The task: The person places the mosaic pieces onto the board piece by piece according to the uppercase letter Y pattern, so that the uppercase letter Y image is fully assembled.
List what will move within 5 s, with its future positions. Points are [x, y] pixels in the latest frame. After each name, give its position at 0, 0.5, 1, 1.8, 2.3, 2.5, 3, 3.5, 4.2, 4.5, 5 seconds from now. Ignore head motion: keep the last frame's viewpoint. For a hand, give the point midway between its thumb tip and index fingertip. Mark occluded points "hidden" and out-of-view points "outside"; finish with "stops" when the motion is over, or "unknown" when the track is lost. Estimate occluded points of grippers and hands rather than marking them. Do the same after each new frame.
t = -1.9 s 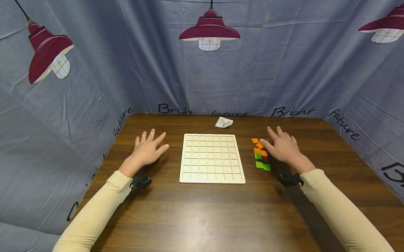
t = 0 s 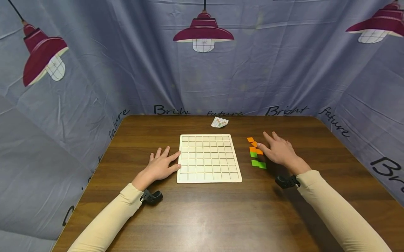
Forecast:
green square mosaic tile: [263, 165] [263, 165] [263, 165] [262, 164] [260, 163] [257, 162] [248, 159] [235, 158] [220, 163] [215, 165] [209, 167]
right hand: [265, 139] [267, 147] [267, 159] [264, 165] [263, 163] [260, 162] [250, 159] [237, 159] [222, 164] [216, 166] [211, 168]

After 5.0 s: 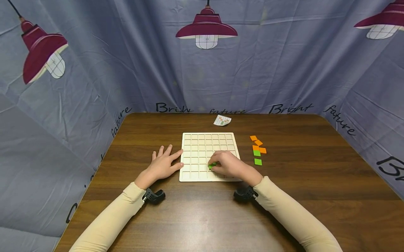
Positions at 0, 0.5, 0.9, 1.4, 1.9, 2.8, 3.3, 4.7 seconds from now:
right hand: [214, 167] [213, 168] [213, 169] [213, 169] [213, 168] [242, 160] [258, 160] [261, 162]

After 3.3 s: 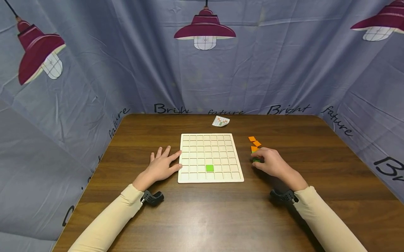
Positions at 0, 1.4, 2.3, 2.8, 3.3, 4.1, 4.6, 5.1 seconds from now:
green square mosaic tile: [256, 161] [256, 163] [244, 158] [228, 156] [212, 159] [209, 160] stops
right hand: [256, 161] [259, 163] [247, 158] [230, 157] [214, 160] [211, 160] stops

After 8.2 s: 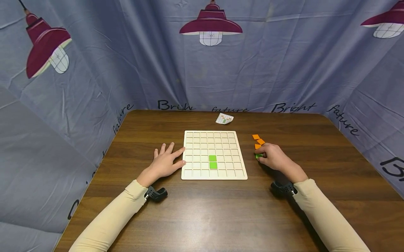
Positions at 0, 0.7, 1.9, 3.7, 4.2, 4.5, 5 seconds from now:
green square mosaic tile: [259, 155] [252, 154] [213, 149] stops
right hand: [261, 157] [254, 154] [214, 150] [214, 153] [214, 152] [216, 150] [241, 146]

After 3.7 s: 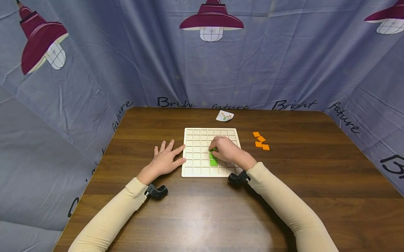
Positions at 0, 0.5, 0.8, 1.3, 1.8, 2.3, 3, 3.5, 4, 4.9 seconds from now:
orange square mosaic tile: [266, 147] [266, 147] [266, 147] [266, 147] [266, 147] [266, 147] [265, 147] [264, 147] [262, 144] [234, 140]
right hand: [214, 150] [214, 150] [216, 148] [241, 144] [264, 146] [268, 147] [267, 148] [267, 148] [265, 145] [236, 142]

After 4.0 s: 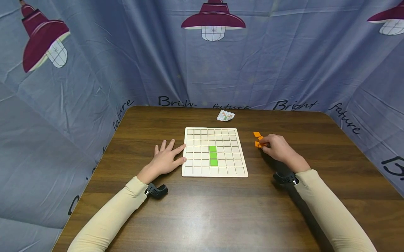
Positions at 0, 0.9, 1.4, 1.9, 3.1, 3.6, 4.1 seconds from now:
orange square mosaic tile: [263, 144] [235, 140] [223, 141] [213, 141] [204, 142] stops
right hand: [265, 145] [237, 141] [225, 142] [214, 143] [207, 144] stops

